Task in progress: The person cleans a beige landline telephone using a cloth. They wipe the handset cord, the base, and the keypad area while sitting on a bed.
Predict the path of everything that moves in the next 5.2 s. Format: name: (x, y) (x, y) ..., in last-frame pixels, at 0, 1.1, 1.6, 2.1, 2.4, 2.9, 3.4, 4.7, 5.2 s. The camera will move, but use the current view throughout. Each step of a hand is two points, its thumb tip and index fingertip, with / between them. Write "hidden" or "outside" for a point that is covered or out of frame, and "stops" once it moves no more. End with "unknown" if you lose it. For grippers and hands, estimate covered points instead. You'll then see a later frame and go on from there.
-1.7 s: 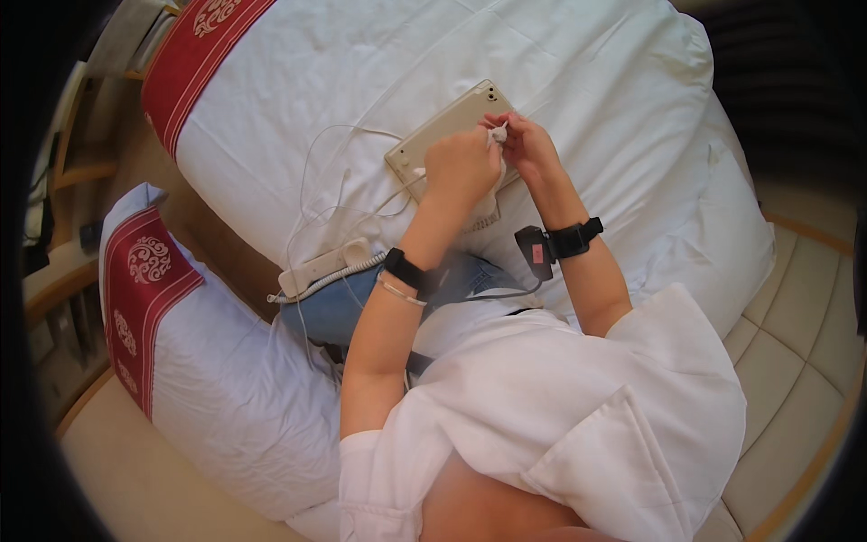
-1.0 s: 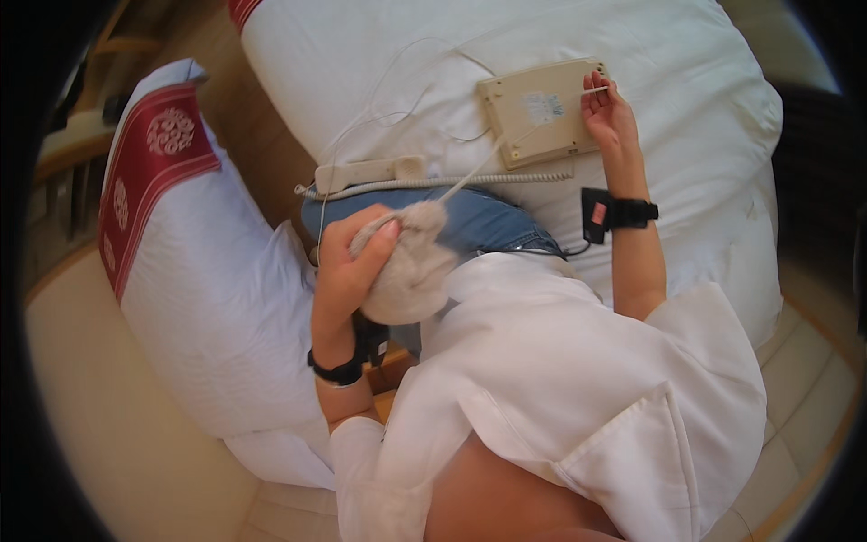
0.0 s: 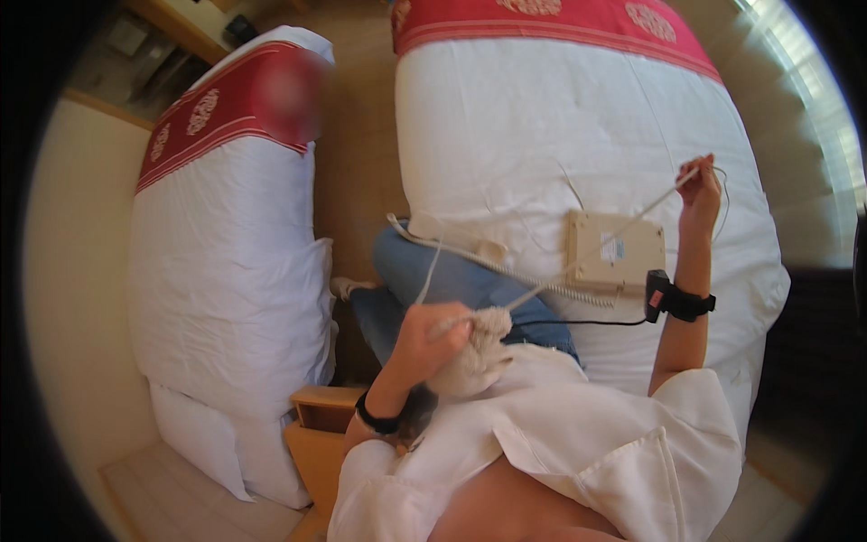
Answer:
beige cleaning cloth: (473, 352) (474, 313) (482, 334) (391, 361) (323, 387) (422, 341) (387, 381) (424, 314) (443, 290)
thin white telephone line cord: (596, 248) (482, 227) (536, 259) (565, 247) (491, 268) (537, 221) (488, 269) (435, 200) (440, 188)
left hand: (463, 325)/(466, 330) (477, 294)/(481, 287) (477, 315)/(480, 313) (375, 342)/(381, 340) (272, 370)/(282, 355) (413, 315)/(418, 318) (372, 361)/(383, 367) (437, 330)/(396, 283) (425, 320)/(384, 278)
right hand: (705, 157)/(693, 164) (482, 274)/(517, 278) (565, 188)/(593, 209) (766, 121)/(758, 106) (754, 118)/(752, 120) (434, 314)/(437, 297) (603, 145)/(592, 153) (434, 341)/(415, 309) (447, 285)/(423, 281)

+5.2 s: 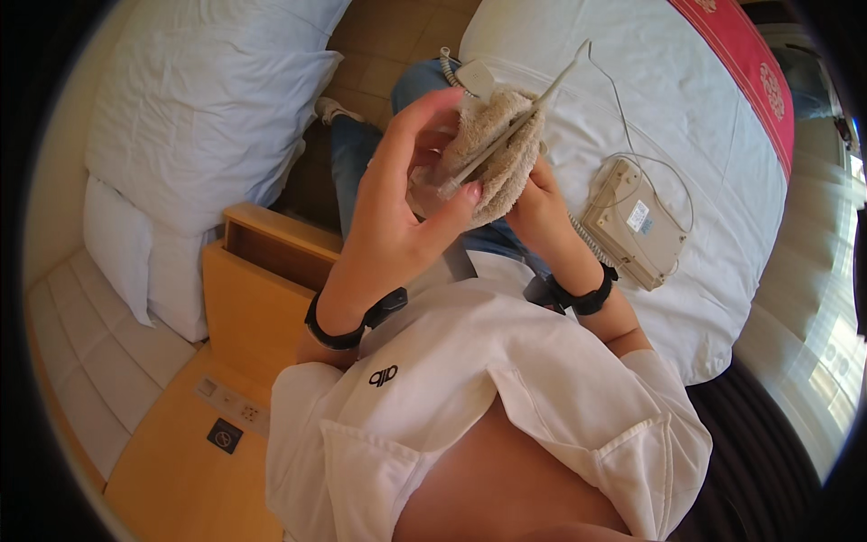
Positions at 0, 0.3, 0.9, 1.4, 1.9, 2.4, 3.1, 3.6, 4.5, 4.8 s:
beige cleaning cloth: (490, 156) (494, 162) (468, 159) (609, 107) (675, 130) (511, 119) (516, 133) (618, 137) (675, 200) (686, 255)
thin white telephone line cord: (585, 47) (582, 57) (602, 67) (562, 154) (604, 150) (706, 98) (727, 122) (539, 138) (551, 190) (475, 301)
left hand: (474, 181)/(450, 97) (458, 164)/(443, 153) (441, 185)/(444, 181) (369, 244)/(351, 254) (170, 269)/(179, 251) (357, 113)/(342, 140) (481, 137)/(459, 145) (239, 176)/(243, 211) (123, 278)/(122, 279) (127, 324)/(129, 331)
right hand: (502, 154)/(470, 132) (513, 151)/(481, 127) (477, 140)/(449, 145) (673, 88)/(649, 69) (727, 138)/(715, 107) (528, 98)/(499, 93) (533, 104)/(497, 91) (662, 126)/(645, 108) (715, 204)/(715, 182) (710, 273)/(709, 256)

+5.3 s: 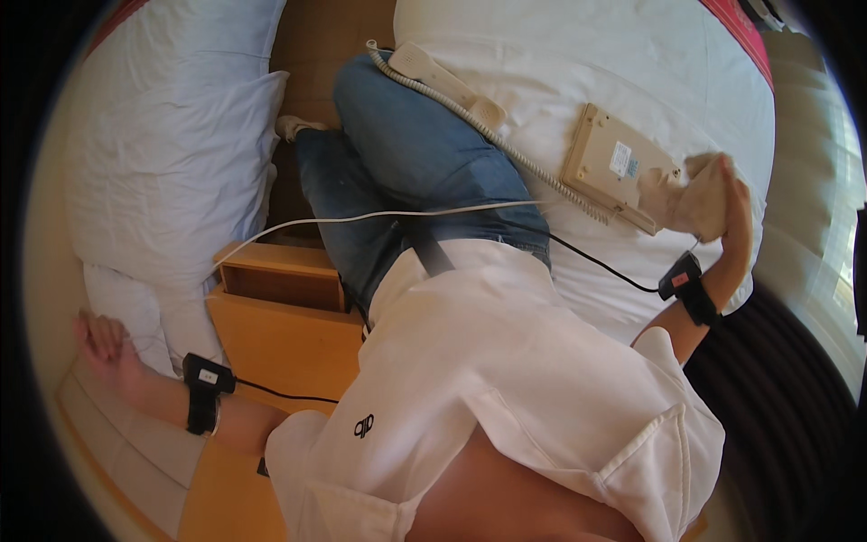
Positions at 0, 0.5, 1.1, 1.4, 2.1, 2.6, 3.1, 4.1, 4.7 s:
beige cleaning cloth: (691, 198) (774, 184) (676, 272) (628, 350) (608, 296) (624, 227) (669, 260) (641, 255) (585, 224)
beige telephone base with yellow keypad: (620, 167) (620, 167) (620, 167) (620, 167) (611, 197) (625, 168) (587, 130) (464, 154) (446, 235)
thin white telephone line cord: (420, 213) (522, 152) (423, 119) (662, 111) (576, 27) stops
left hand: (84, 328)/(88, 325) (340, 194)/(369, 203) (626, 175)/(585, 156) (641, 191)/(722, 147) (570, 212)/(596, 176) (609, 191)/(624, 164) (571, 119)/(561, 113) (290, 276)/(290, 117) (361, 273)/(329, 193)
right hand: (724, 161)/(707, 170) (835, 193)/(830, 203) (749, 264)/(715, 228) (647, 304)/(627, 315) (652, 258)/(627, 249) (624, 180)/(605, 166) (696, 226)/(675, 215) (616, 243)/(576, 176) (585, 212)/(589, 163)

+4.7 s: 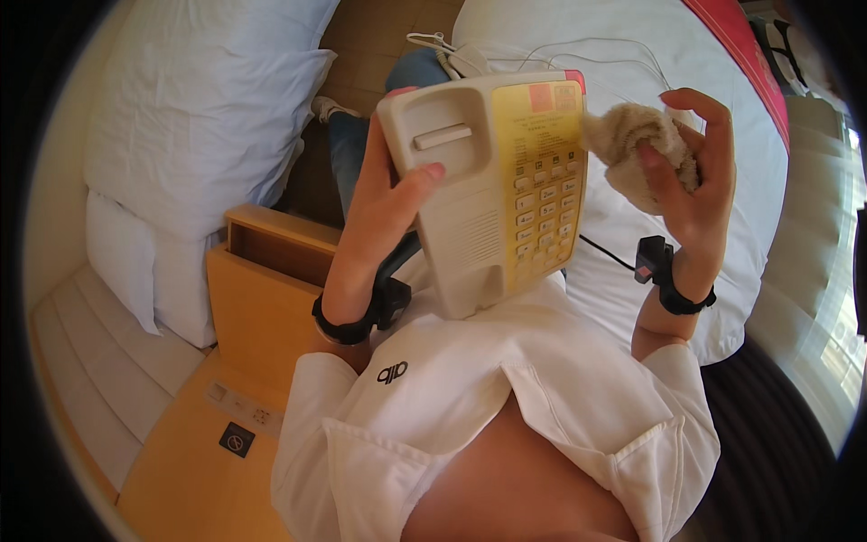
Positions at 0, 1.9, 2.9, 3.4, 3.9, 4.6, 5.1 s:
beige cleaning cloth: (642, 152) (553, 144) (484, 85) (477, 75) (555, 100) (516, 116) (646, 143)
beige telephone base with yellow keypad: (488, 190) (486, 189) (464, 188) (496, 212) (497, 200) (471, 221) (452, 194)
left hand: (435, 169)/(419, 98) (440, 165)/(427, 107) (464, 187)/(424, 115) (487, 168)/(456, 114) (467, 207)/(436, 119) (450, 246)/(416, 127) (383, 267)/(355, 166)
right hand: (643, 143)/(649, 106) (540, 103)/(544, 87) (505, 85)/(493, 89) (443, 137)/(410, 105) (559, 142)/(537, 98) (525, 179)/(513, 131) (691, 131)/(670, 112)

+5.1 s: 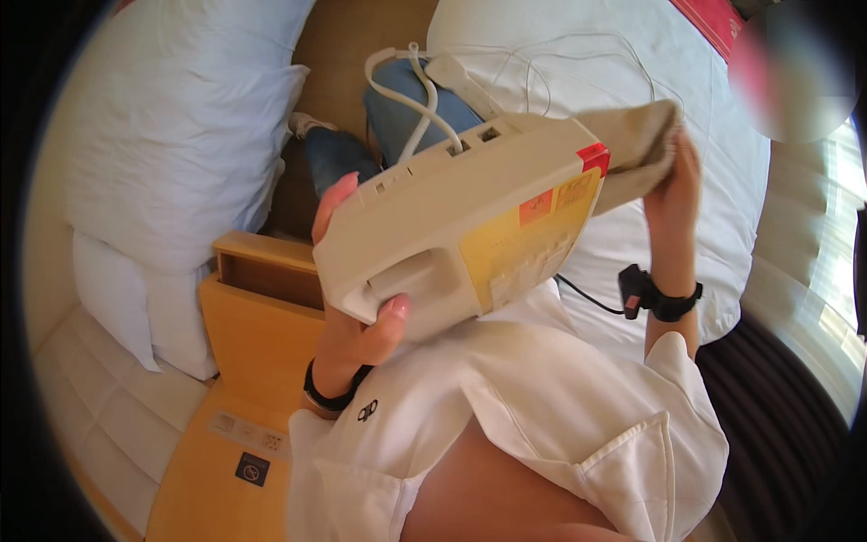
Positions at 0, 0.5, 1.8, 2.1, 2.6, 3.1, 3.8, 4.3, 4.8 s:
beige cleaning cloth: (634, 149) (495, 78) (624, 31) (639, 21) (748, 77) outside (550, 17) (633, 142) (549, 16)
beige telephone base with yellow keypad: (461, 224) (428, 199) (357, 22) (385, 75) (355, 3) outside (296, 10) (314, 27) (362, 26)
left hand: (396, 298)/(356, 199) (306, 212)/(326, 159) (174, 194)/(209, 101) (190, 168)/(227, 115) (165, 192)/(194, 101) (164, 250)/(166, 146) (199, 257)/(198, 147) (234, 225)/(228, 129) (270, 231)/(273, 138)
right hand: (677, 134)/(656, 118) (552, 132)/(483, 52) (613, 49)/outside (621, 15)/outside (806, 123)/(789, 70) outside (532, 13)/outside (535, 69)/(522, 31) (569, 29)/outside

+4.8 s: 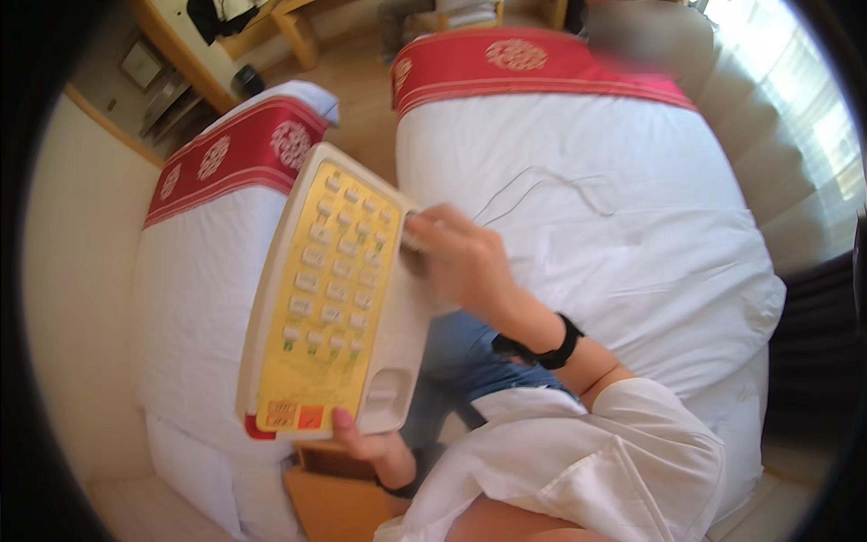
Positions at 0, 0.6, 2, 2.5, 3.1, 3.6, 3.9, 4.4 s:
beige cleaning cloth: (417, 252) (461, 347) (399, 343) (400, 378) (414, 374) (434, 345) (383, 363) (400, 333)
left hand: (326, 412)/(317, 366) (303, 389)/(291, 360) (340, 325)/(299, 318) (351, 330)/(302, 319) (355, 328)/(306, 323) (325, 336)/(305, 322) (321, 351)/(309, 326) (324, 339)/(301, 320)
right hand: (435, 249)/(411, 228) (478, 325)/(445, 321) (417, 333)/(385, 326) (420, 377)/(397, 370) (408, 372)/(391, 361) (422, 316)/(417, 296) (390, 371)/(371, 366) (407, 324)/(401, 313)

